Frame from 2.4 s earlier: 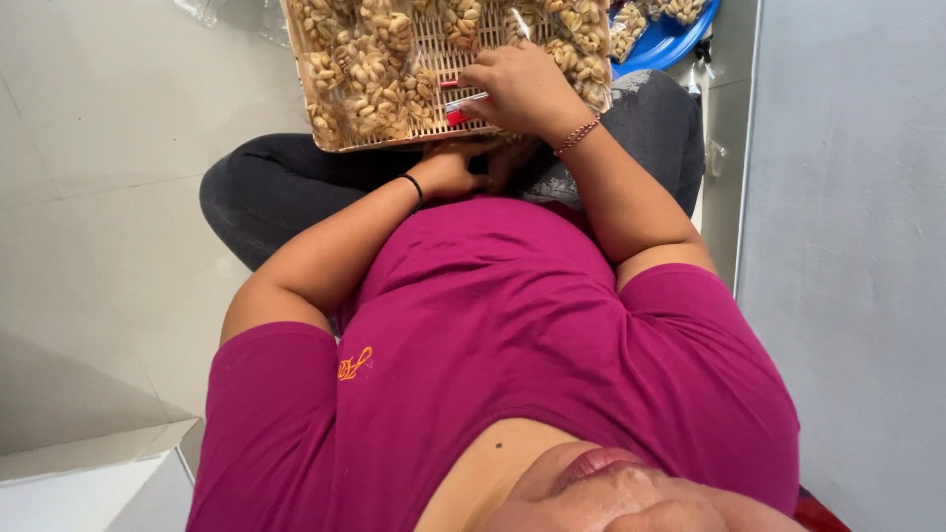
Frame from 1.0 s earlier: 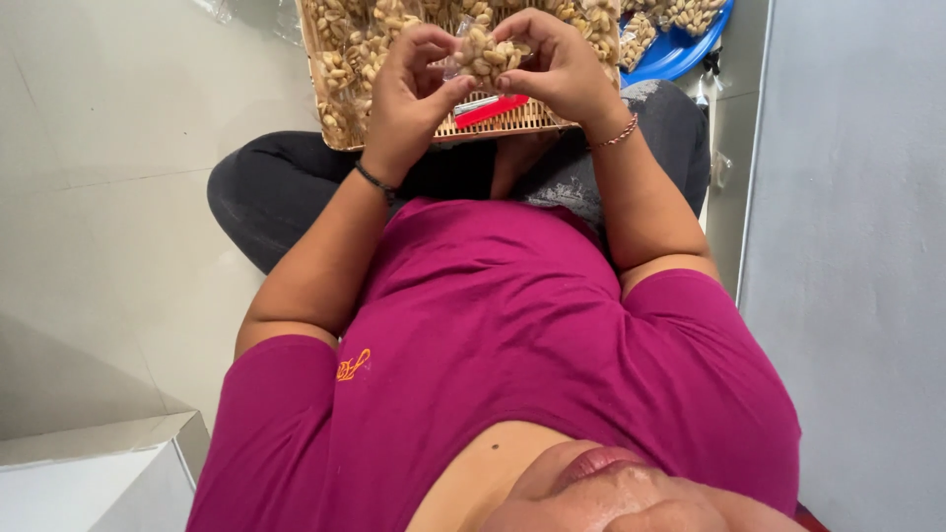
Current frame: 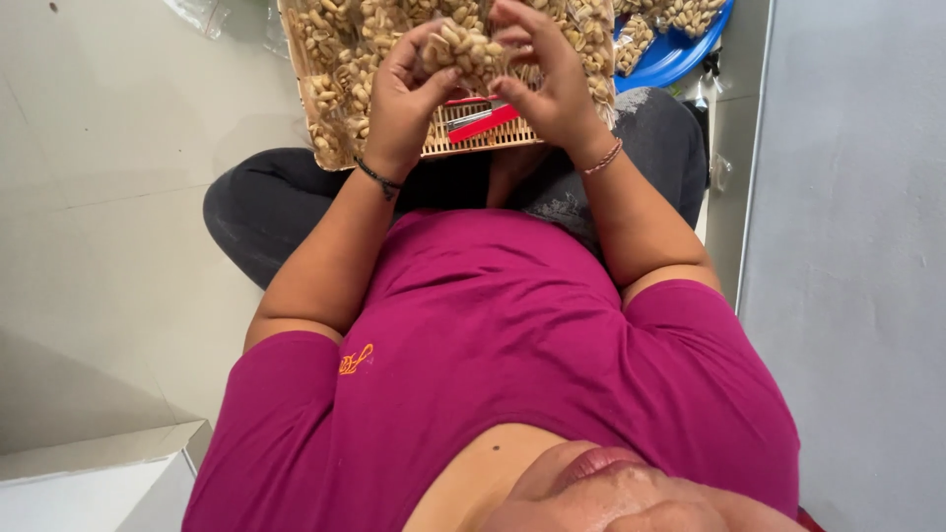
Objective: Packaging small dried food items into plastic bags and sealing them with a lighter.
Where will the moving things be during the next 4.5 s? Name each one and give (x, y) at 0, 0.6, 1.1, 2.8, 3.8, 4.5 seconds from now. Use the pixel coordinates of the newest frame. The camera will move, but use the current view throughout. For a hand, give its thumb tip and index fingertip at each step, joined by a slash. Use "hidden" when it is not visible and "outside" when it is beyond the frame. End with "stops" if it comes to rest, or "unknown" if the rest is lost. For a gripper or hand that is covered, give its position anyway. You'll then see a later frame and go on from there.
small clear bag of peanuts: (466, 53) (488, 60) (485, 71) hidden hidden hidden
small clear bag of peanuts: (483, 38) (483, 38) (483, 38) (483, 38) (488, 35) (445, 76)
left hand: (457, 77)/(448, 25) (484, 82)/(461, 39) (475, 84)/(471, 57) (250, 48)/(248, 33) (265, 53)/(264, 39) (471, 93)/(460, 42)
right hand: (489, 85)/(495, 14) (497, 74)/(512, 68) (493, 90)/(487, 63) (562, 7)/(559, 19) (517, 19)/(519, 24) (487, 79)/(488, 79)

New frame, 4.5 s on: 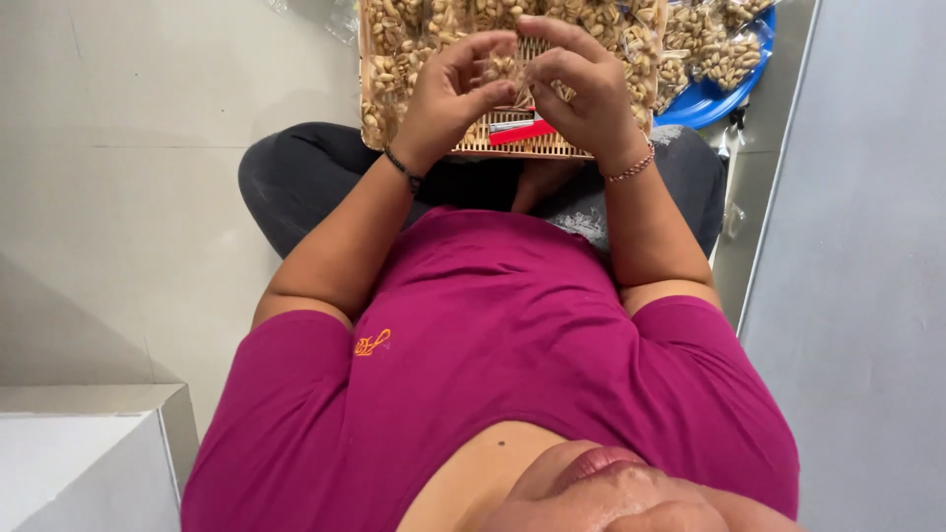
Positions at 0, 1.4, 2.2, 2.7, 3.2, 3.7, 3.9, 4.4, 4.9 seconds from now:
small clear bag of peanuts: (501, 72) (485, 91) (489, 109) (490, 110) (491, 114) (492, 119) (492, 120) (475, 119) (478, 120)
left hand: (515, 93)/(510, 42) (474, 70)/(484, 64) (470, 74)/(477, 64) (466, 77)/(468, 54) (461, 78)/(466, 74) (461, 91)/(466, 81) (470, 87)/(463, 86) (484, 88)/(471, 90) (476, 91)/(462, 52)
right hand: (532, 80)/(534, 81) (497, 76)/(497, 62) (502, 74)/(501, 65) (509, 73)/(502, 58) (509, 79)/(504, 71) (509, 86)/(502, 83) (510, 86)/(502, 84) (534, 65)/(517, 63) (508, 92)/(508, 92)

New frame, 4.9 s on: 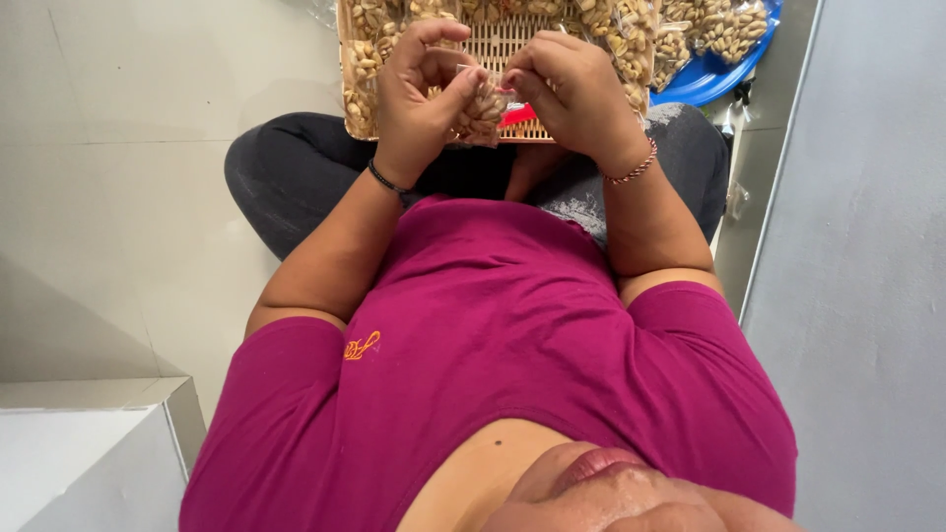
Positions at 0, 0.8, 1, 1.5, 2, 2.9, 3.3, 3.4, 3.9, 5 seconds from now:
red stapler: (519, 114) (519, 114) (519, 114) (519, 114) (519, 114) (519, 114) (519, 114) (519, 114) (492, 117) (529, 52)
small clear bag of peanuts: (479, 108) (479, 104) (478, 101) (473, 102) (478, 108) (461, 103) (451, 97) (437, 73) (412, 56) (461, 94)
left hand: (477, 78)/(464, 36) (475, 78)/(489, 66) (479, 76)/(489, 69) (459, 67)/(476, 72) (480, 75)/(486, 78) (459, 70)/(466, 81) (451, 59)/(455, 63) (430, 42)/(435, 49) (396, 23)/(404, 35) (471, 54)/(474, 65)
right hand: (511, 80)/(511, 80) (508, 74)/(505, 76) (502, 75)/(503, 75) (504, 73)/(509, 73) (498, 71)/(503, 72) (491, 79)/(506, 83) (496, 84)/(510, 81) (506, 99)/(512, 82) (504, 124)/(496, 79) (497, 83)/outside

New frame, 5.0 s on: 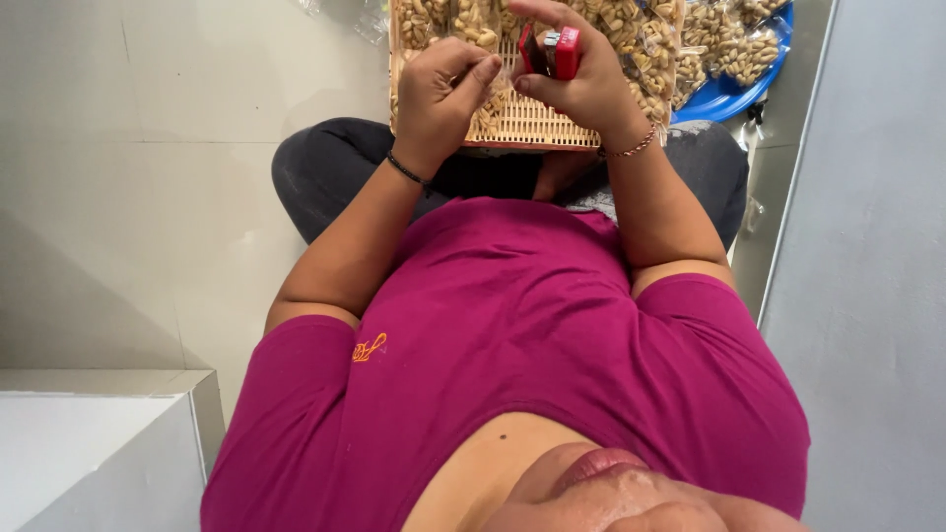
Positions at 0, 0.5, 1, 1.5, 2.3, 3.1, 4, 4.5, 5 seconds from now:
red stapler: (551, 53) (549, 54) (550, 53) (550, 52) (539, 84) (534, 99) hidden hidden hidden
small clear bag of peanuts: (482, 100) (483, 91) (488, 101) (485, 96) hidden hidden hidden (504, 76) (508, 80)
left hand: (493, 62)/(495, 73) (487, 51)/(494, 69) (506, 63)/(503, 70) (496, 61)/(499, 64) (502, 78)/(507, 81) (511, 85)/(512, 90) (510, 94)/(507, 96) (520, 121)/(504, 80) (526, 116)/(504, 68)
right hand: (517, 91)/(518, 6) (517, 82)/(517, 18) (520, 81)/(521, 26) (516, 85)/(517, 31) (536, 83)/(526, 75) (521, 82)/(528, 99) (508, 94)/(523, 96) (509, 83)/(525, 91) (509, 73)/(524, 82)

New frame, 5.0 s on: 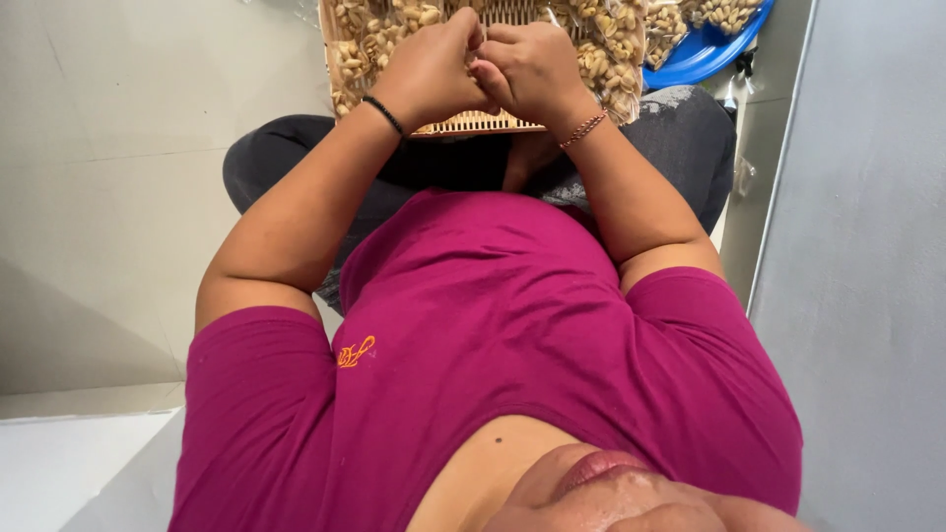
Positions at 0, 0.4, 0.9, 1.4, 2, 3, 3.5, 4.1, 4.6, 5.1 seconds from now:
red stapler: hidden hidden hidden (499, 68) (499, 108) (489, 111) stops
small clear bag of peanuts: (473, 65) (465, 68) (454, 72) (428, 64) (445, 69) (464, 90) (455, 74) (449, 84) (441, 99) (435, 121)
left hand: (494, 103)/(467, 53) (493, 96)/(471, 60) (461, 70)/(466, 50) (432, 26)/(436, 26) (449, 43)/(458, 40) (468, 54)/(468, 52) (456, 43)/(461, 39) (452, 52)/(456, 51) (453, 71)/(459, 72) (460, 93)/(462, 80)
right hand: (471, 59)/(488, 67) (469, 61)/(488, 72) (476, 64)/(499, 68) (471, 95)/(511, 67) (487, 80)/(503, 64) (478, 58)/(490, 58) (474, 55)/(478, 57) (469, 56)/(476, 59) (467, 71)/(472, 70) (471, 77)/(477, 77)

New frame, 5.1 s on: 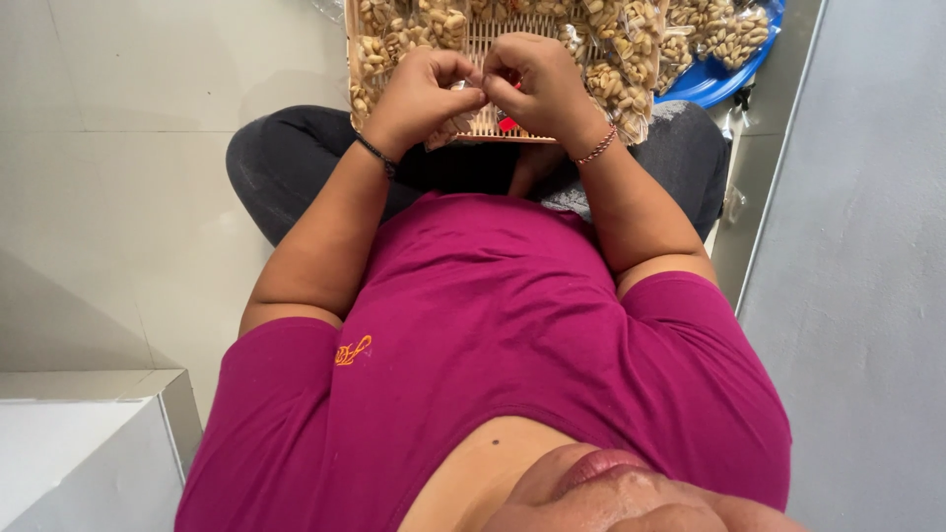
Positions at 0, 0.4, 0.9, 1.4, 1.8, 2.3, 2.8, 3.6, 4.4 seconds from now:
red stapler: (508, 121) (508, 121) (512, 111) (507, 114) (511, 74) (548, 51) (548, 67) hidden hidden
small clear bag of peanuts: (451, 121) (453, 125) (443, 117) (443, 108) (444, 107) (480, 75) (493, 75) hidden hidden
left hand: (477, 95)/(480, 82) (482, 97)/(481, 97) (465, 88)/(462, 90) (456, 79)/(457, 77) (456, 78)/(456, 76) (506, 76)/(501, 84) (517, 84)/(511, 91) (516, 83)/(503, 95) (526, 96)/(493, 88)
right hand: (490, 80)/(496, 81) (491, 84)/(493, 82) (524, 116)/(512, 84) (512, 122)/(500, 89) (530, 96)/(492, 46) (564, 32)/(524, 36) (539, 47)/(534, 58) (516, 49)/(534, 65) (507, 57)/(531, 61)

